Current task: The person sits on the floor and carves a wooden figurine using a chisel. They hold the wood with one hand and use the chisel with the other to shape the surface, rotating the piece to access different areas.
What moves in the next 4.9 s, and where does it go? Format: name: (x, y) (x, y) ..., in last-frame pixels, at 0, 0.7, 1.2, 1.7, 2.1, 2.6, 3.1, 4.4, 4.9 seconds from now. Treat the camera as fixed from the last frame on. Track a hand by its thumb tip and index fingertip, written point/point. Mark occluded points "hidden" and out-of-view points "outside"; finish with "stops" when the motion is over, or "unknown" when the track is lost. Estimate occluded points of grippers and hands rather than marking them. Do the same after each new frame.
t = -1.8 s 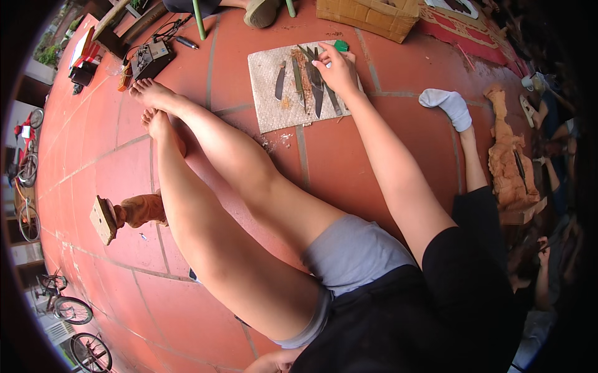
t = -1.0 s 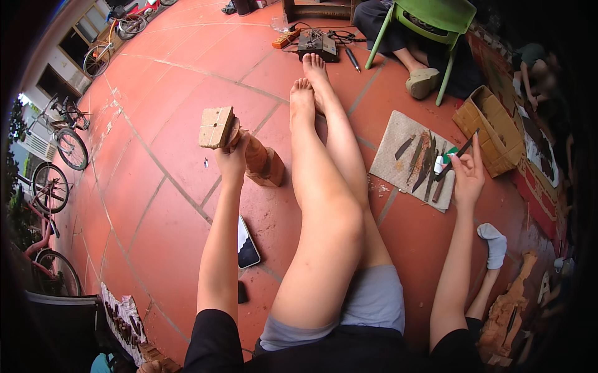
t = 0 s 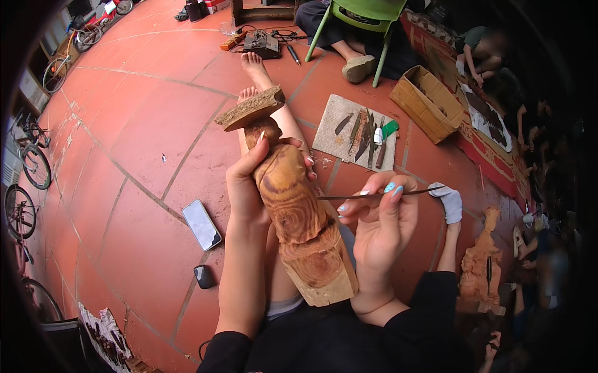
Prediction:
carved wooden figurine: (292, 203) (290, 194) (265, 201) (259, 202) (263, 203) (263, 203) (261, 204) (267, 199) (269, 201)
flat metal chisel: (381, 194) (354, 193) (322, 226) (327, 243) (330, 244) (338, 237) (369, 175) (342, 244) (338, 252)
left hand: (254, 136)/(296, 140) (258, 128)/(300, 146) (231, 136)/(275, 152) (225, 137)/(267, 151) (229, 136)/(271, 149) (228, 134)/(268, 150) (224, 138)/(267, 152) (226, 137)/(272, 151) (234, 137)/(263, 143)
right hand: (398, 190)/(389, 183) (351, 200)/(352, 192) (301, 233)/(299, 204) (302, 238)/(296, 217) (308, 236)/(305, 216) (310, 236)/(313, 212) (365, 182)/(397, 130) (308, 231)/(304, 215) (317, 229)/(303, 217)

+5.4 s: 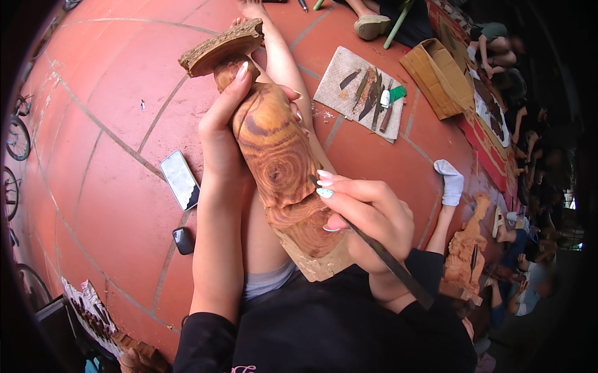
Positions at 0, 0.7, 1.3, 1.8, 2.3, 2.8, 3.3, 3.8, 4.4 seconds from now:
flat metal chisel: (372, 242) (373, 241) (377, 244) (380, 241) (381, 241) (403, 165) (371, 123) (381, 131) (379, 126)
left hand: (234, 68)/(290, 95) (236, 69)/(291, 96) (244, 68)/(294, 94) (245, 66)/(293, 88) (256, 71)/(267, 71) (235, 62)/(291, 89) (224, 58)/(280, 72) (228, 58)/(289, 80) (232, 59)/(293, 83)
right hand: (329, 214)/(328, 194) (331, 208)/(329, 193) (331, 215)/(330, 200) (334, 217)/(333, 201) (332, 223)/(332, 202) (385, 174)/(370, 141) (317, 154)/(315, 150) (313, 165)/(310, 157) (304, 167)/(310, 151)

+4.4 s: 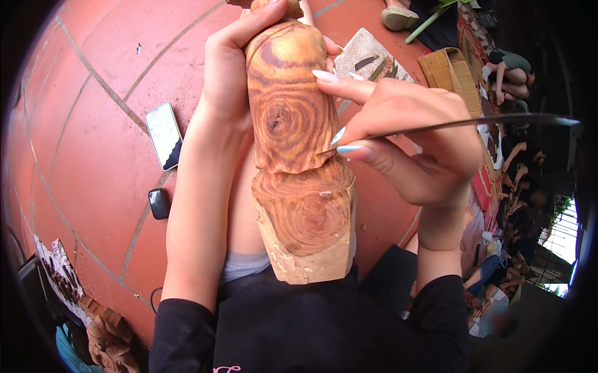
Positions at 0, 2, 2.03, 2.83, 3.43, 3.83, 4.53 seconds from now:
carved wooden figurine: (294, 123) (305, 125) (306, 125) (317, 132) (328, 131) (334, 133) (341, 137)
flat metal chisel: (447, 125) (449, 137) (456, 128) (451, 170) (393, 231) (389, 241) (386, 258)
left hand: outside/(340, 44) (285, 4)/(330, 43) (286, 4)/(330, 44) (304, 8)/(350, 57) (330, 3)/(348, 22) (330, 12)/(346, 33) (364, 26)/(348, 28)
right hand: (343, 146)/(355, 129) (353, 154)/(366, 130) (355, 148)/(368, 127) (369, 161)/(367, 153) (361, 205)/(384, 200) (363, 210)/(374, 211) (363, 206)/(380, 232)

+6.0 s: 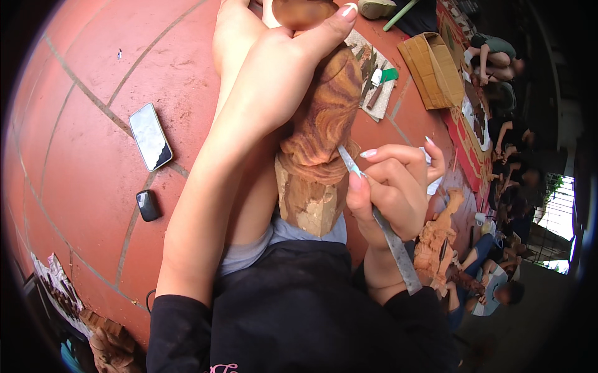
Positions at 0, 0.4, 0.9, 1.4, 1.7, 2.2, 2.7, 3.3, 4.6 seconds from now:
carved wooden figurine: (322, 114) (323, 116) (322, 115) (322, 116) (318, 116) (312, 116) (294, 118) (263, 120) (249, 127)
flat metal chisel: (379, 218) (371, 227) (375, 222) (379, 231) (383, 231) (404, 215) (405, 185) (380, 200) (416, 176)
left hand: (355, 13)/(341, 18) (348, 9)/(332, 14) (345, 7)/(330, 14) (342, 8)/(327, 16) (338, 1)/(318, 7) (292, 1)/(316, 25) (262, 0)/(299, 1) (194, 9)/(297, 42) (176, 22)/(263, 51)
right hand: (348, 176)/(371, 206) (339, 190)/(360, 214) (345, 180)/(366, 208) (345, 186)/(367, 211) (351, 191)/(362, 210) (359, 186)/(378, 193) (398, 199)/(389, 149) (357, 218)/(338, 171) (367, 202)/(350, 157)

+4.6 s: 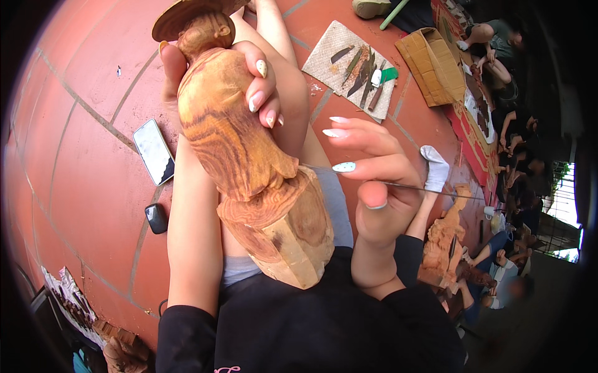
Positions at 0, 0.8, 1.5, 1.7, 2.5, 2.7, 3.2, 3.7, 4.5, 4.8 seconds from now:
carved wooden figurine: (243, 147) (246, 145) (271, 135) (269, 134) (272, 134) (270, 135) (269, 134) (270, 133) (265, 136) (211, 142)
flat metal chisel: (411, 187) (409, 219) (385, 226) (380, 219) (391, 225) (393, 224) (393, 222) (394, 214) (439, 175) (377, 106)
left hand: (162, 48)/(250, 70) (153, 50)/(264, 62) (196, 24)/(295, 59) (197, 25)/(293, 56) (205, 25)/(296, 56) (202, 26)/(295, 59) (205, 26)/(296, 60) (209, 22)/(298, 58) (199, 30)/(285, 61) (133, 55)/(210, 51)
right hand: (361, 217)/(344, 171) (341, 232)/(347, 192) (328, 207)/(338, 180) (324, 204)/(335, 182) (326, 208)/(333, 184) (326, 212)/(333, 186) (329, 210)/(330, 190) (340, 200)/(343, 175) (404, 168)/(398, 147) (371, 108)/(368, 115)

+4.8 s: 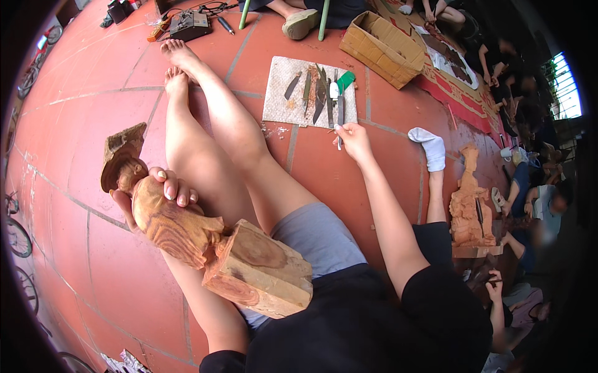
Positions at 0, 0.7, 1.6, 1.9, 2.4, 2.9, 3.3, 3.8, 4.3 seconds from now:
carved wooden figurine: (192, 236) (185, 244) (217, 219) (215, 223) (240, 268) (222, 241) (227, 241) stops
pointed dark metal chisel: hidden hidden (332, 92) (372, 112) (384, 232) (310, 177) (282, 180) (283, 200) (281, 203)
left hand: (112, 195)/(158, 174) (103, 198)/(150, 187) (136, 181)/(198, 165) (133, 186)/(196, 164) (144, 231)/(199, 218) (166, 236)/(210, 210) (167, 226)/(198, 195) (168, 217)/(191, 194) (166, 219)/(204, 198)
right hand: (335, 126)/(336, 134) (325, 110)/(329, 105) (328, 108)/(331, 113) (374, 121)/(369, 119) (376, 249)/(350, 216) (304, 179)/(319, 123) (286, 189)/(275, 152) (320, 203)/(267, 191) (268, 202)/(255, 201)

